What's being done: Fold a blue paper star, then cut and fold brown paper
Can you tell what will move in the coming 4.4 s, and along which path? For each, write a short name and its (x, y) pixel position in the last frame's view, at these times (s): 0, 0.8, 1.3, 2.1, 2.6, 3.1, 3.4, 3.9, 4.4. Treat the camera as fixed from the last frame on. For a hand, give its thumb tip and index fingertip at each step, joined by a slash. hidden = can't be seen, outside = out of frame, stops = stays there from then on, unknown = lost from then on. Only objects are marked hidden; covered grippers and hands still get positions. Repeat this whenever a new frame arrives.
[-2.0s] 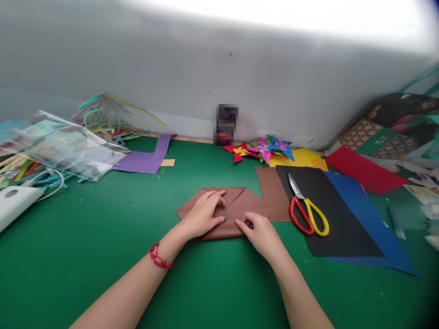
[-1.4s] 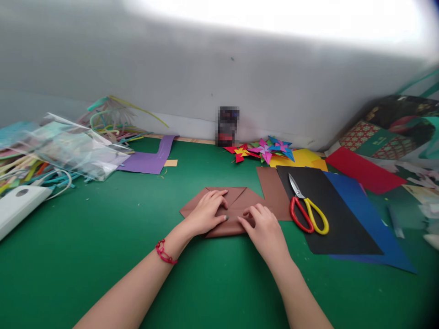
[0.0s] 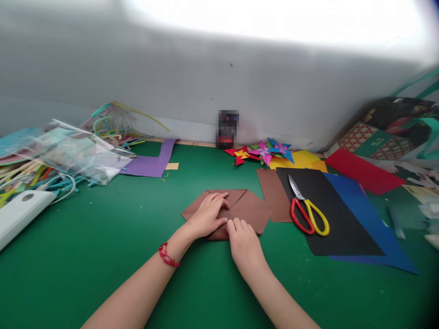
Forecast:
right hand: (234, 229)/(228, 228) (237, 220)/(242, 228) (255, 207)/(254, 216) (230, 227)/(230, 231) (225, 233)/(228, 233) (220, 235)/(228, 235) (217, 236)/(228, 235) (211, 241)/(228, 233) (213, 238)/(227, 233)

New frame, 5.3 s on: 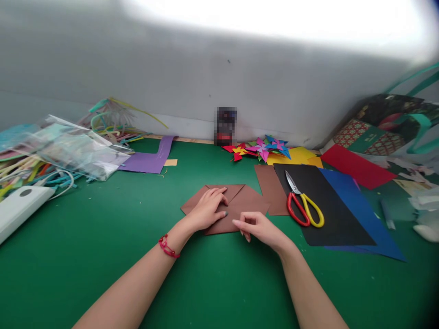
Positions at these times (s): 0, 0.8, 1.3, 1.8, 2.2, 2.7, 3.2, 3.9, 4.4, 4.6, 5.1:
left hand: (224, 213)/(227, 207) (224, 214)/(229, 203) (224, 213)/(231, 195) (224, 211)/(220, 189) (225, 210)/(219, 189) (225, 212)/(221, 191) (224, 212)/(220, 190) (225, 211)/(223, 192) stops
right hand: (238, 221)/(246, 234) (234, 211)/(243, 231) (233, 209)/(233, 193) unknown

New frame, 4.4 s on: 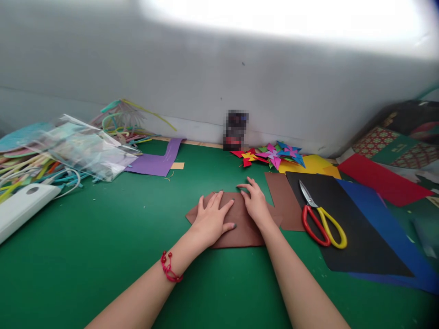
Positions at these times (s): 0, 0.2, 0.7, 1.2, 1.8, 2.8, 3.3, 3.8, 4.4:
right hand: (245, 191)/(239, 187) (245, 191)/(239, 187) (250, 190)/(245, 185) (254, 189)/(249, 182) (252, 188)/(250, 182) (259, 207)/(253, 199) (243, 227)/(241, 208) stops

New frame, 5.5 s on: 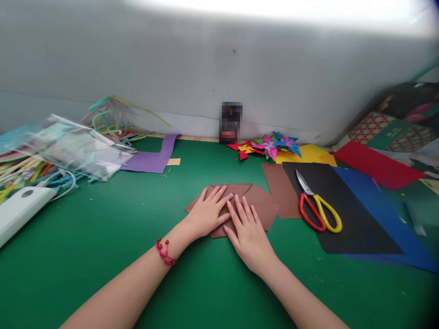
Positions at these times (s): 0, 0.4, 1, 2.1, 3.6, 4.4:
red and yellow scissors: (315, 202) (315, 202) (315, 202) (284, 189) (251, 210) (281, 209)
right hand: (228, 226)/(228, 203) (223, 230)/(228, 202) (221, 230)/(226, 202) (274, 191)/(272, 181) (242, 212)/(243, 198) (272, 211)/(273, 196)

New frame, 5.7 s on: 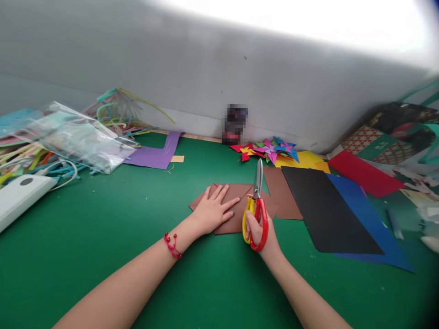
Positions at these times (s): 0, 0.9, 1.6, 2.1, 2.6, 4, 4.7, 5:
folded brown paper: (233, 208) hidden (234, 209) (233, 208) (237, 218) (242, 213) (235, 212) (235, 211)
red and yellow scissors: (257, 207) (240, 220) (321, 208) (318, 216) (318, 216) (319, 215) (337, 211) (312, 206)
right hand: (247, 208)/(248, 195) (232, 216)/(234, 209) (313, 214)/(323, 203) (318, 218)/(326, 212) (318, 218)/(324, 210) (319, 218)/(324, 210) (330, 215)/(343, 207) (298, 205)/(294, 190)

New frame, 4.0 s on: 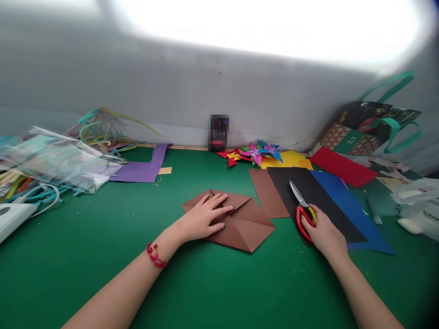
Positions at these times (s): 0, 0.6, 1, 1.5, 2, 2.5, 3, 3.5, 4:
folded brown paper: (229, 218) (225, 217) (224, 217) (229, 221) (211, 163) (220, 190) (223, 215) (219, 216) (217, 216)
red and yellow scissors: (305, 211) (319, 205) (291, 204) (290, 213) (302, 211) (303, 212) (303, 212) (292, 212) (244, 201)
left hand: (225, 223)/(234, 209) (228, 225)/(228, 203) (229, 221)/(224, 198) (207, 208)/(212, 197) (184, 175)/(191, 163) (187, 172)/(191, 161) (210, 195)/(212, 182) (224, 217)/(229, 201) (223, 216)/(228, 202)
right hand: (305, 214)/(310, 205) (313, 210)/(324, 201) (278, 204)/(275, 190) (279, 209)/(276, 196) (289, 208)/(287, 195) (291, 207)/(289, 195) (290, 208)/(288, 195) (281, 209)/(279, 198) (235, 200)/(234, 200)

